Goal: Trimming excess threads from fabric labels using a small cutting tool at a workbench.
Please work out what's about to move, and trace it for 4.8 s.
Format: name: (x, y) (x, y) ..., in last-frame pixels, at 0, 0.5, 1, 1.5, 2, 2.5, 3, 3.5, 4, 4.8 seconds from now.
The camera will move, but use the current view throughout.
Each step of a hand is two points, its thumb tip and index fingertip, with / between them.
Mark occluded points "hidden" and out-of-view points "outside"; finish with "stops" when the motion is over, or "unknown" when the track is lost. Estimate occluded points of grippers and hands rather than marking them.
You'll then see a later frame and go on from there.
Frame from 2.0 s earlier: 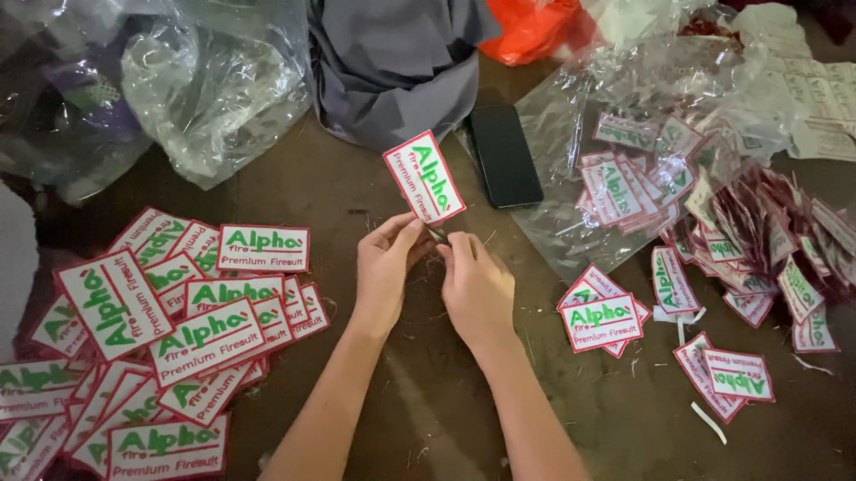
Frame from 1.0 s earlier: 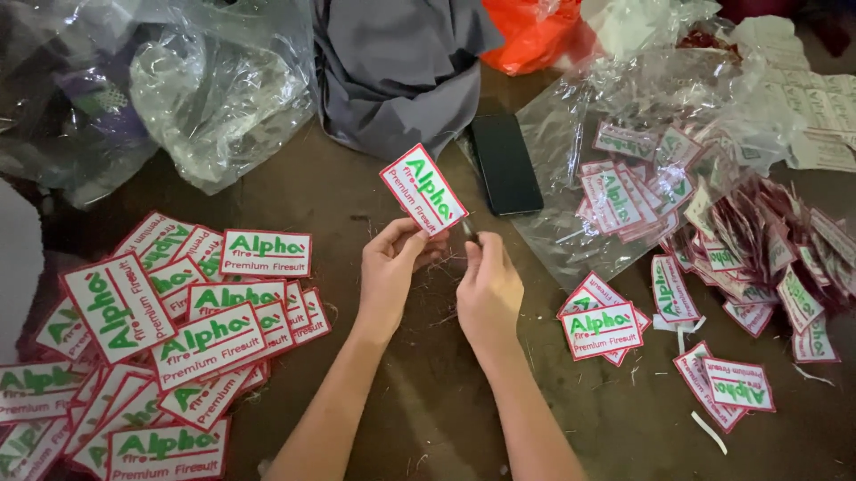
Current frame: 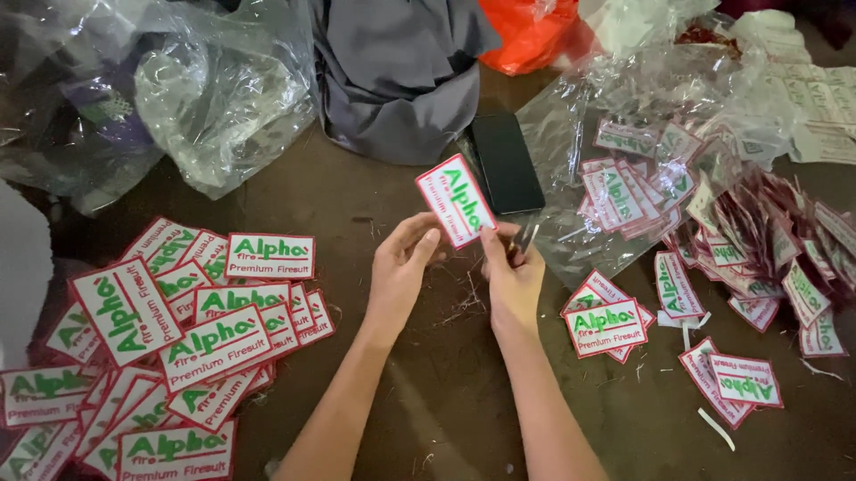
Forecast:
Alpha fabric label with red border: (456, 200) (406, 197) (419, 201) (409, 199) (410, 197) (408, 198) (410, 198) (405, 200) (409, 201) (424, 202)
small metal thread snips: (523, 244) (454, 239) (454, 238) (466, 236) (450, 242) (452, 242) (451, 244) (457, 242) (459, 242) (464, 233)
left hand: (438, 234)/(443, 217) (424, 223)/(423, 211) (437, 228)/(437, 219) (425, 224)/(427, 217) (423, 224)/(427, 216) (423, 224)/(425, 216) (426, 225)/(428, 217) (425, 223)/(426, 217) (428, 225)/(428, 218) (435, 231)/(438, 223)
right hand: (485, 229)/(487, 229) (448, 252)/(465, 240) (448, 248)/(465, 239) (461, 245)/(473, 241) (448, 252)/(459, 246) (447, 252)/(461, 246) (452, 253)/(461, 250) (452, 251)/(465, 246) (456, 251)/(466, 249) (461, 245)/(472, 242)

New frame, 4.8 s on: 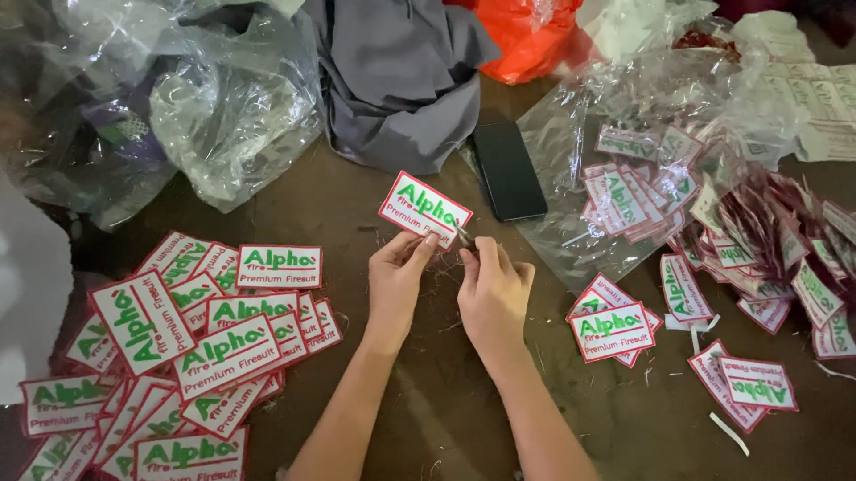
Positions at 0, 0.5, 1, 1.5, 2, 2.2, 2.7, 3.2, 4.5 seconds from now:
Alpha fabric label with red border: (425, 210) (439, 217) (432, 233) (443, 220) (449, 223) (449, 224) (451, 224) (452, 229) (409, 241)
small metal thread snips: (465, 239) (487, 245) (495, 261) (456, 248) (451, 248) (451, 249) (452, 250) (452, 249) (484, 227)
left hand: (437, 238)/(440, 229) (445, 243)/(444, 222) (436, 240)/(435, 226) (427, 240)/(434, 234) (435, 242)/(442, 236) (435, 242)/(442, 236) (435, 242)/(441, 237) (442, 243)/(449, 245) (410, 241)/(389, 216)
right hand: (462, 251)/(474, 248) (470, 245)/(491, 237) (479, 243)/(470, 256) (452, 263)/(469, 246) (441, 266)/(459, 257) (443, 267)/(460, 257) (443, 267)/(462, 256) (449, 266)/(456, 259) (475, 236)/(491, 234)

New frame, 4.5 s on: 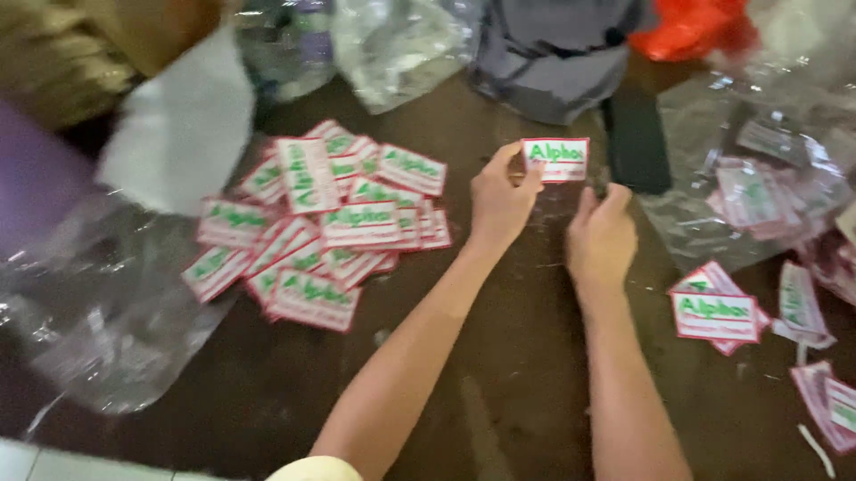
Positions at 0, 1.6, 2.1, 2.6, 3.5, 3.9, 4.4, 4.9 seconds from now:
Alpha fabric label with red border: (554, 159) hidden hidden hidden (586, 179) stops
small metal thread snips: (601, 187) hidden hidden hidden (255, 207) (254, 243) (252, 288) hidden
pile of trimmed Alpha labels: (321, 224) (321, 224) (321, 224) (321, 224) (331, 219) (389, 206) (410, 199) (410, 199)
empty clear plastic bag: (96, 305) (235, 341) (187, 345) (113, 352) (134, 348) (134, 348) (109, 370) (102, 359)
left hand: (538, 173)/(523, 147) (169, 442)/(190, 426) unknown

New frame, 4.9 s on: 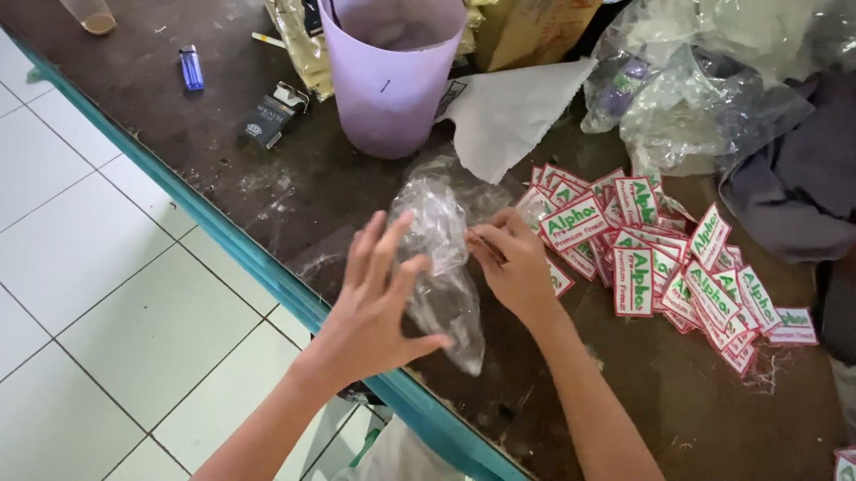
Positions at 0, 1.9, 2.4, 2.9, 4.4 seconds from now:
right hand: (471, 239)/(470, 237) outside outside outside (846, 373)/(837, 377)

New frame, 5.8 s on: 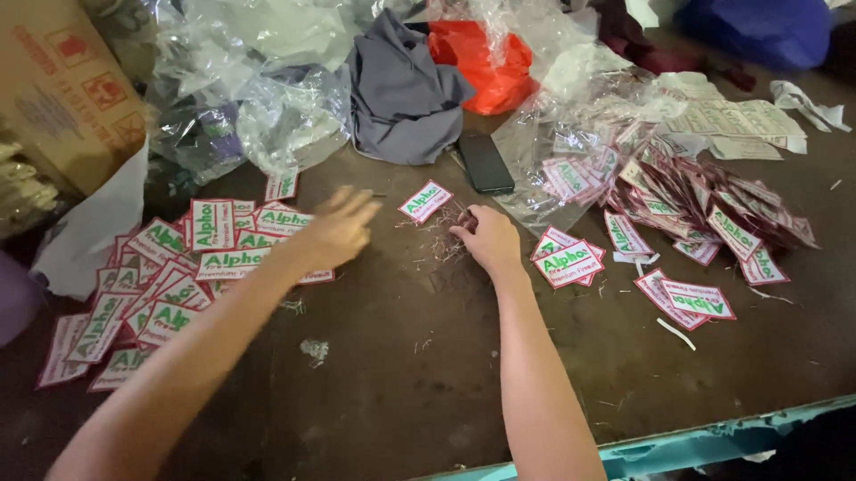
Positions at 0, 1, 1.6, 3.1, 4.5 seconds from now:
Alpha fabric label with red border: (425, 202) (303, 237) (308, 243) stops
small metal thread snips: (467, 220) (474, 219) (494, 206) (473, 213) (410, 232)
Alpha fabric label with red border: (568, 263) (568, 263) (571, 266) (411, 232) (406, 237)
left hand: (364, 235)/(376, 208) (396, 224)/(365, 201) (556, 272)/(532, 255) (374, 243)/(384, 239) (368, 241)/(376, 235)
right hand: (453, 231)/(462, 227) (461, 219)/(471, 219) (503, 208)/(505, 209) (461, 207)/(472, 201) (407, 243)/(416, 224)

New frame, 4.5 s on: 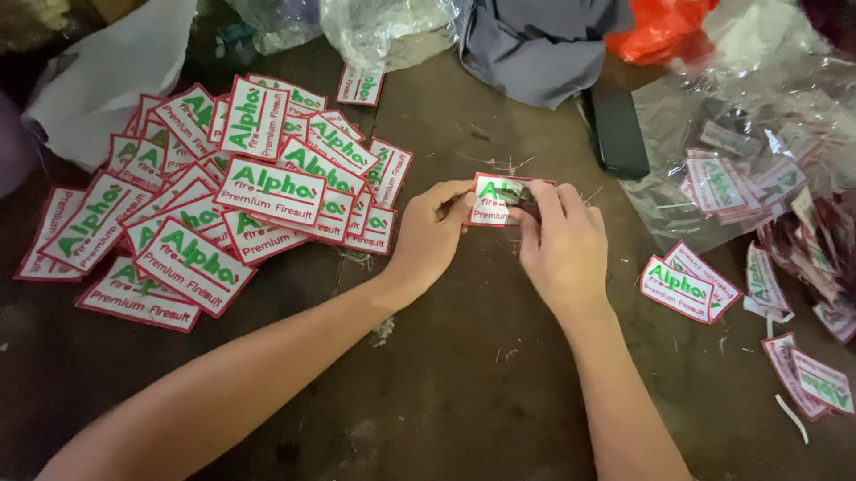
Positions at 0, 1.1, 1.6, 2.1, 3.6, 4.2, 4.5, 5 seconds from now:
small metal thread snips: (519, 196) (519, 198) (518, 198) (530, 187) (503, 208) (503, 206) (502, 205) (509, 200)
Alpha fabric label with red border: (508, 200) (509, 198) (508, 204) (508, 223) (509, 191) (516, 192) (517, 194) (505, 188)
left hand: (468, 196)/(475, 187) (482, 207)/(484, 181) (482, 209)/(487, 182) (482, 220)/(494, 201) (474, 198)/(482, 175) (477, 201)/(482, 178) (486, 207)/(491, 188) (480, 200)/(483, 176)
right hand: (511, 209)/(531, 189) (514, 212)/(530, 197) (514, 210)/(531, 199) (526, 203)/(545, 193) (508, 225)/(520, 212) (500, 221)/(520, 208) (498, 217)/(518, 209) (512, 213)/(525, 207)

